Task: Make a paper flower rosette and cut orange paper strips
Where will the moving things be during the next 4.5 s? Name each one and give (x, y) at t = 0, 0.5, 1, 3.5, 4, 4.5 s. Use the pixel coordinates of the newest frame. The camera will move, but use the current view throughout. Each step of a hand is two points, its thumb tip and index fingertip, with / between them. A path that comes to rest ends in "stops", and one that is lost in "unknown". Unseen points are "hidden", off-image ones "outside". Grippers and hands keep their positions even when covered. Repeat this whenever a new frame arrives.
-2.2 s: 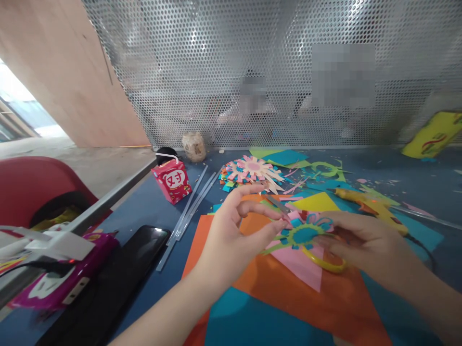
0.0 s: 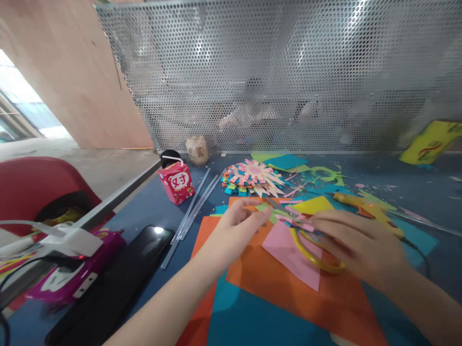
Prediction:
paper rosette with green ribbon tails: (297, 224) (301, 243) (307, 243) (302, 246) (301, 246) (303, 243)
left hand: (272, 207)/(266, 209) (286, 236)/(278, 216) (295, 242)/(284, 221) (292, 244)/(284, 225) (292, 255)/(283, 225) (271, 218)/(270, 213)
right hand: (321, 234)/(305, 228) (340, 254)/(307, 253) unknown

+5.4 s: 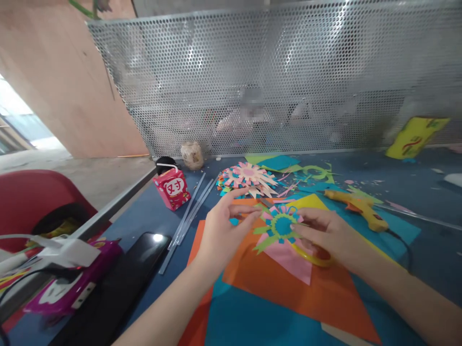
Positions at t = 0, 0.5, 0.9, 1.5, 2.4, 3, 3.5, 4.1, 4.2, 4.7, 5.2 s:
paper rosette with green ribbon tails: (282, 226) (281, 228) (282, 228) (283, 228) (283, 228) (283, 227) (285, 229) (287, 231) (288, 231) (287, 243) (278, 233)
left hand: (260, 210)/(251, 191) (267, 216)/(255, 196) (268, 218)/(257, 203) (263, 214)/(256, 200) (267, 218)/(260, 201) (267, 215)/(258, 200) (273, 221)/(262, 202) (274, 229)/(266, 213) (269, 226)/(264, 213) (278, 230)/(273, 215) (271, 222)/(266, 213)
right hand: (288, 223)/(298, 228) (287, 228)/(296, 231) (289, 229)/(295, 231) (288, 228)/(290, 222) (287, 231)/(293, 230) (288, 230)/(293, 227) (290, 226)/(303, 232) (289, 215)/(288, 215) (291, 216)/(290, 215) (286, 225)/(284, 223) (285, 227)/(281, 223)

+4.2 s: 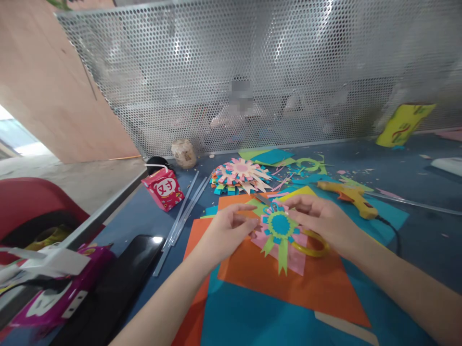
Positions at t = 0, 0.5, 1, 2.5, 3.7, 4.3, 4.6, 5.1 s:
paper rosette with green ribbon tails: (280, 226) (279, 237) (271, 227) (268, 235) (267, 216) (315, 163) (294, 174) (258, 240)
left hand: (261, 221)/(257, 209) (270, 225)/(266, 210) (263, 218)/(258, 209) (259, 211)/(251, 198) (253, 210)/(242, 213) (250, 222)/(253, 210) (245, 209)/(239, 203) (227, 194)/(221, 196)
right hand: (282, 210)/(282, 209) (278, 219)/(276, 218) (277, 222)/(274, 218) (275, 227)/(288, 233) (281, 212)/(289, 221) (327, 171)/(331, 174) (311, 182)/(309, 185) (281, 244)/(269, 244)

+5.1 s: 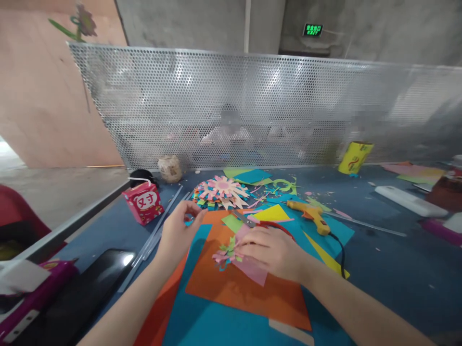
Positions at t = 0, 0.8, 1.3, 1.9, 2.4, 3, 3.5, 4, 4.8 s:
paper rosette with green ribbon tails: (228, 255) (231, 268) stops
scissors with red and yellow handles: (262, 225) (262, 225) (262, 225) (262, 225) (262, 225) (261, 237) (260, 234) (250, 227) (251, 228)
small pink paper strip: hidden hidden hidden hidden hidden hidden (252, 187) (213, 188) (211, 197)
left hand: (204, 210)/(198, 212) (216, 221)/(216, 222) (223, 222)/(223, 223) (252, 213)/(251, 205) unknown
right hand: (245, 257)/(236, 258) (282, 219)/(282, 211) (285, 214)/(286, 206) (280, 214)/(281, 207) (291, 206)/(294, 202) (263, 243)/(261, 228) (262, 241)/(262, 231) (255, 233)/(260, 223) (246, 239)/(254, 221)

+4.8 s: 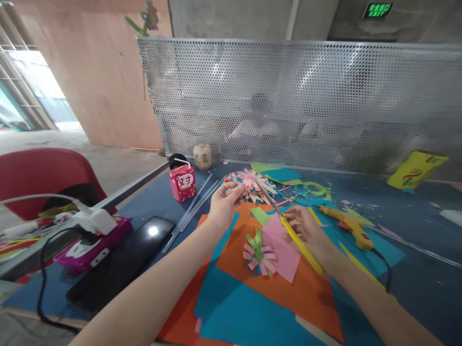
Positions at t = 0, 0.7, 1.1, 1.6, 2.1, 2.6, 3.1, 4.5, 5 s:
scissors with red and yellow handles: (285, 221) (284, 221) (284, 222) (284, 222) (282, 223) (282, 222) (307, 211) (299, 231) (299, 231)
small pink paper strip: (247, 185) (247, 183) (253, 187) (255, 192) (255, 193) (253, 196) (248, 196) (253, 200) (256, 201)
left hand: (247, 186)/(236, 184) (248, 185)/(234, 184) (255, 190)/(241, 188) (257, 191)/(242, 189) (257, 192)/(243, 190) (257, 194)/(244, 193) (251, 193)/(239, 192) (255, 201)/(254, 199) (259, 202)/(256, 202)
right hand: (278, 231)/(287, 216) (277, 233)/(285, 215) (278, 235)/(283, 215) (279, 235)/(283, 215) (277, 237)/(284, 215) (275, 233)/(285, 214) (299, 211)/(311, 204) (310, 193)/(306, 185) unknown

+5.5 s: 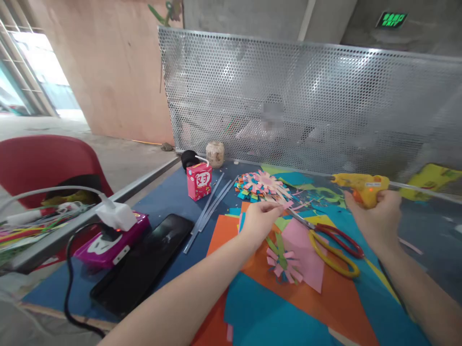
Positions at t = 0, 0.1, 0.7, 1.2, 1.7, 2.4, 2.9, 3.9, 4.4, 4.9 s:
yellow hot glue gun: (363, 185) (362, 190) (356, 205) (348, 210) (348, 212) (345, 213) (348, 212) (347, 212) (353, 197) (361, 218)
small pink paper strip: (286, 206) (285, 202) (274, 197) (287, 202) (287, 202) (285, 202) (284, 201) (284, 201) (276, 194) (272, 189)
left hand: (284, 208)/(286, 210) (283, 206)/(285, 209) (277, 205)/(279, 206) (289, 202)/(289, 203) (290, 205)/(290, 206) (287, 204)/(288, 204) (287, 203)/(286, 204) (288, 203)/(288, 204) (278, 194)/(277, 194) (276, 187)/(270, 190)
right hand: (347, 194)/(367, 196) (342, 200)/(365, 201) (333, 217)/(359, 215) (328, 224)/(342, 225) (332, 225)/(340, 226) (333, 225)/(337, 224) (336, 225)/(342, 228) (335, 224)/(340, 226) (342, 211)/(361, 209) (357, 219)/(365, 220)

